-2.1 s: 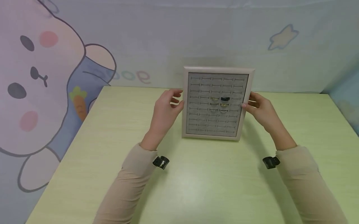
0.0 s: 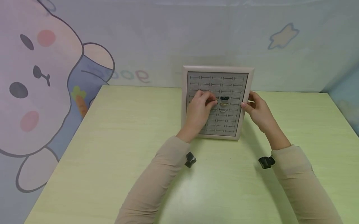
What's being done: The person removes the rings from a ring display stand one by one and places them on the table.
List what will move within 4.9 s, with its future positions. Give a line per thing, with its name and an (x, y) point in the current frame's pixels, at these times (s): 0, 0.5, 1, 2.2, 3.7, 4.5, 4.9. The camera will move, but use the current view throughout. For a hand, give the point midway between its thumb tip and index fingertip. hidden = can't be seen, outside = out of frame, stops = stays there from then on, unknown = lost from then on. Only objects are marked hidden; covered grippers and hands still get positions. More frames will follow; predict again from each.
thin gold ring: (215, 99) (210, 97) (185, 93) (138, 109) (136, 114) stops
left hand: (213, 102) (208, 101) (184, 95) (141, 109) (137, 112) (168, 90) (190, 94)

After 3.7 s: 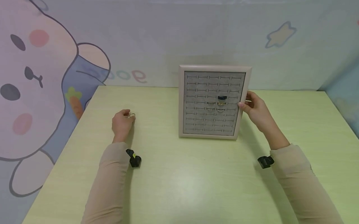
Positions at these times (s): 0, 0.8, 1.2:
left hand: (133, 113) (165, 90) (187, 94)

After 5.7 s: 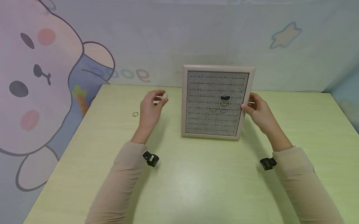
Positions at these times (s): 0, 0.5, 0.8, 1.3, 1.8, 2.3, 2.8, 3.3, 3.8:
thin metal ring: (165, 96) (152, 104) (147, 110) (144, 114) stops
left hand: (167, 97) (154, 105) (149, 110) (146, 113) (145, 114) (145, 113) (151, 106) (171, 91) (198, 104)

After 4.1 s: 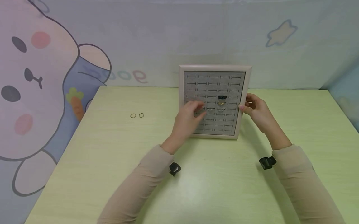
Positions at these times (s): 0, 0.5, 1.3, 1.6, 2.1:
thin silver ring: (210, 110) (210, 110) (212, 110) (213, 111) (203, 109)
left hand: (203, 110) (208, 110) (209, 113) (209, 115) (201, 112)

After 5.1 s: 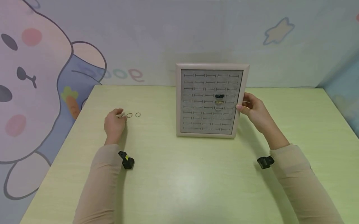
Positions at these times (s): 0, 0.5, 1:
left hand: (126, 112) (136, 102) (158, 87)

